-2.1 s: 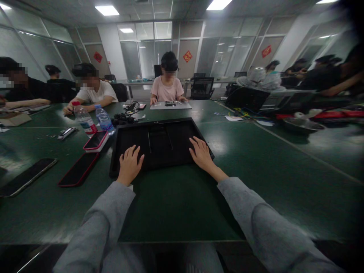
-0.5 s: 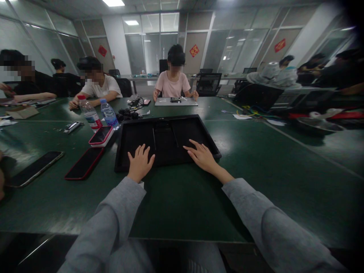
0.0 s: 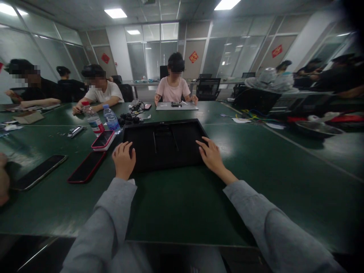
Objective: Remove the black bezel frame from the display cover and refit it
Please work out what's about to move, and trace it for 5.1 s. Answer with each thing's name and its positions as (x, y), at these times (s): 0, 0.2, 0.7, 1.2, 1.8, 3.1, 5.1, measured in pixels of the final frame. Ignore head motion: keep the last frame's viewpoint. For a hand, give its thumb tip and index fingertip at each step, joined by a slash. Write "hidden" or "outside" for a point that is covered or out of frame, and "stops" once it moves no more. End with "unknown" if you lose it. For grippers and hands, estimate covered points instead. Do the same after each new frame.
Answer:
black rectangular bezel frame: (166, 143) (166, 143) (166, 143) (166, 143) (166, 143) (160, 145) (290, 143)
black plastic display back cover: (166, 144) (166, 144) (166, 144) (166, 144) (166, 144) (160, 146) (287, 143)
left hand: (132, 149)/(132, 143) (129, 149)/(122, 141) (134, 154)/(126, 147) (134, 155)/(127, 148) (134, 154)/(128, 148) (117, 151)/(114, 146) (118, 150)/(119, 146)
right hand: (201, 148)/(196, 141) (208, 146)/(207, 137) (206, 147)/(206, 141) (172, 164)/(168, 153) (206, 145)/(210, 135) (204, 156)/(207, 148) unknown

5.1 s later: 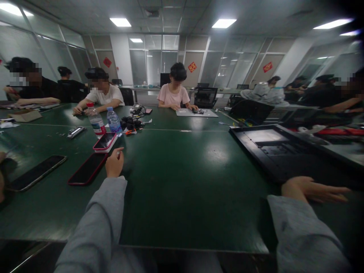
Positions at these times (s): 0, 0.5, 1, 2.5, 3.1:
black rectangular bezel frame: (287, 152) (237, 142) (203, 135) (177, 140) (178, 141)
left hand: (121, 153)/(122, 149) (122, 153)/(123, 149) (125, 149)/(118, 143) (132, 149)/(132, 157) (132, 150)/(133, 157)

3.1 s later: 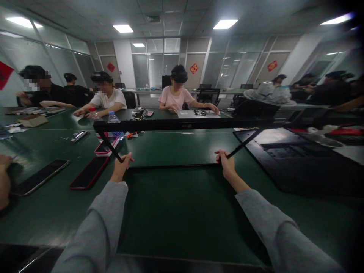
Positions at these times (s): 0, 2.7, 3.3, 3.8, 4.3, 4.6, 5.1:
black rectangular bezel frame: (179, 144) (170, 139) (170, 149) stops
left hand: (132, 154)/(133, 161) (124, 153)/(124, 161) (128, 160)/(126, 160) stops
right hand: (220, 149)/(216, 154) (212, 152)/(213, 152) (213, 155)/(212, 154) stops

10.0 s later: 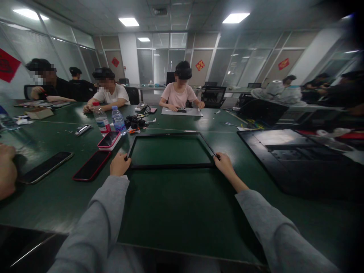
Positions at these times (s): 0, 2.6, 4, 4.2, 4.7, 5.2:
black rectangular bezel frame: (170, 149) (171, 152) (173, 147) (172, 142) (171, 135) (170, 147)
left hand: (130, 157)/(129, 156) (141, 145)/(141, 138) (146, 162)/(144, 162) (145, 161)/(143, 160) (146, 166)/(143, 163) (145, 166)/(144, 162)
right hand: (215, 157)/(213, 155) (230, 146)/(228, 126) (217, 155)/(215, 151) (218, 152)/(217, 147) (221, 149)/(221, 142) (215, 154)/(214, 151)

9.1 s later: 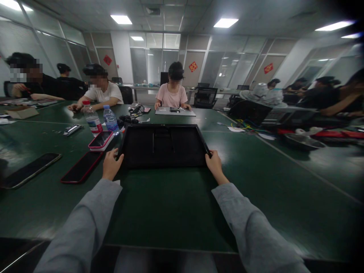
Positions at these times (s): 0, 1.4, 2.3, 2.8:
left hand: (123, 154)/(119, 148) (129, 150)/(126, 145) (161, 156)/(164, 151) (161, 157)/(163, 151)
right hand: (207, 155)/(208, 151) (197, 148)/(199, 143) (164, 151)/(161, 149) (164, 151)/(161, 150)

